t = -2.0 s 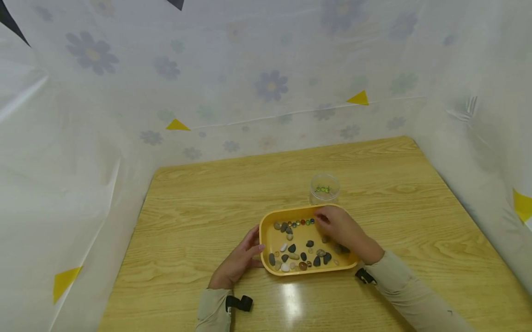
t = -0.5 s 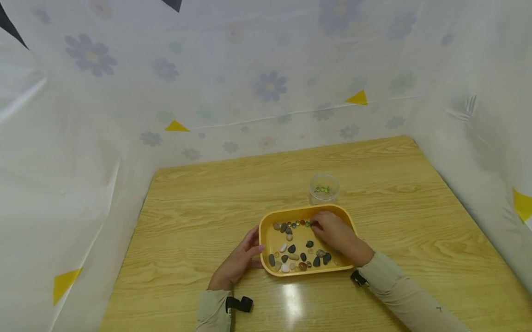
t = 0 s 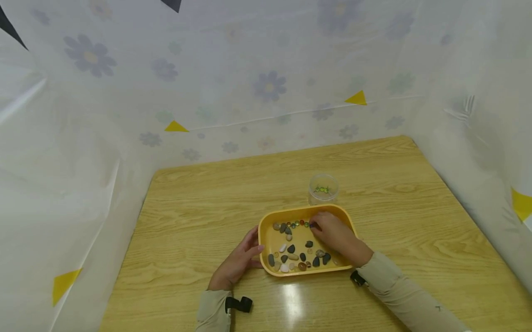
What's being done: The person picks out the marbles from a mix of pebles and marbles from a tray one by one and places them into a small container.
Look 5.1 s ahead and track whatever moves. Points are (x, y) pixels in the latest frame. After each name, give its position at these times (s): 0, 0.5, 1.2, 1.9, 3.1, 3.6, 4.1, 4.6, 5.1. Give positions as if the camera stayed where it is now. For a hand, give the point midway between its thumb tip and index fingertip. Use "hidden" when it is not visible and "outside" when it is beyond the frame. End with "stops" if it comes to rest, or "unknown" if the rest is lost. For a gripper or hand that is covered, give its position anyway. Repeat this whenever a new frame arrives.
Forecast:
blue marble: (312, 223) (312, 222) (321, 213) (334, 193) (331, 191) (323, 192) stops
right hand: (312, 228) (313, 224) (323, 214) (335, 195) (332, 194) (332, 193) (333, 193) (331, 201) (318, 218)

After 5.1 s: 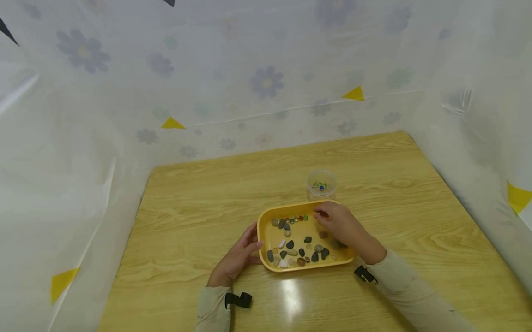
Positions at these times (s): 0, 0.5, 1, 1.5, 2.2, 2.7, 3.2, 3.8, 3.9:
green marble: (306, 218) (306, 218) (306, 218) (306, 219) (307, 220) (307, 219) (306, 212) (312, 205) (317, 201)
right hand: (316, 214) (308, 222) (305, 223) (307, 222) (310, 224) (309, 223) (307, 215) (314, 208) (319, 204)

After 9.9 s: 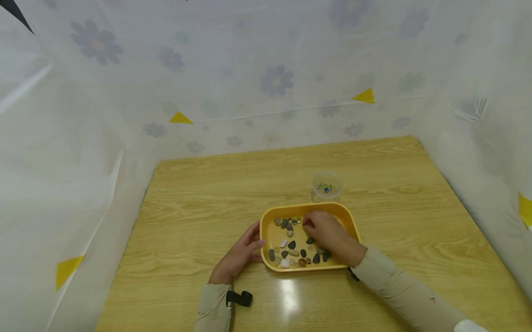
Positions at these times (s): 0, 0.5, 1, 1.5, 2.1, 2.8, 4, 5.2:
red marble: (304, 224) (304, 224) (304, 222) (304, 218) (307, 208) (330, 190) stops
right hand: (306, 228) (306, 230) (305, 226) (305, 222) (308, 211) (331, 192) (332, 192) (315, 210)

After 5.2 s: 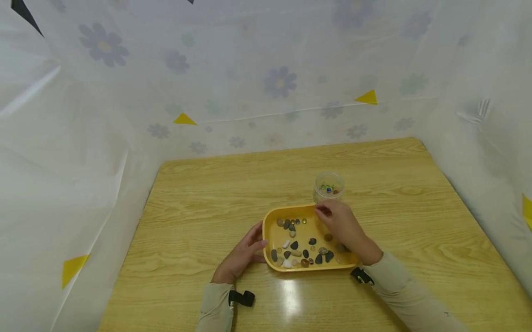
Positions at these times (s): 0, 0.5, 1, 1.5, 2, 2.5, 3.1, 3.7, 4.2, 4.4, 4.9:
clear yellow-green marble: (304, 220) (304, 220) (304, 220) (303, 221) (304, 223) (305, 224) (306, 223) (312, 218) (335, 203) (340, 194) (337, 188)
right hand: (317, 210) (310, 220) (307, 223) (306, 224) (306, 226) (306, 229) (306, 226) (314, 221) (336, 206) (342, 198) (340, 190)

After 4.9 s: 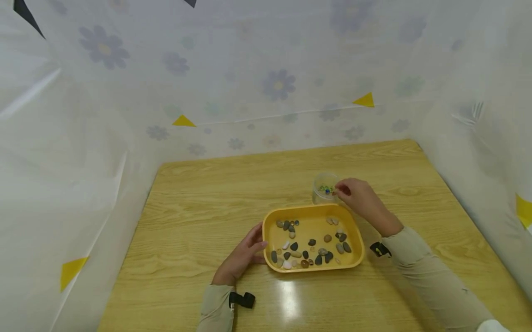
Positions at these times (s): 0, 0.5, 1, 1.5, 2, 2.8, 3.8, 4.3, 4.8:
right hand: (338, 191) (338, 191) (338, 191) (334, 195) (319, 215) (298, 224) (297, 225) (298, 229) (298, 231)

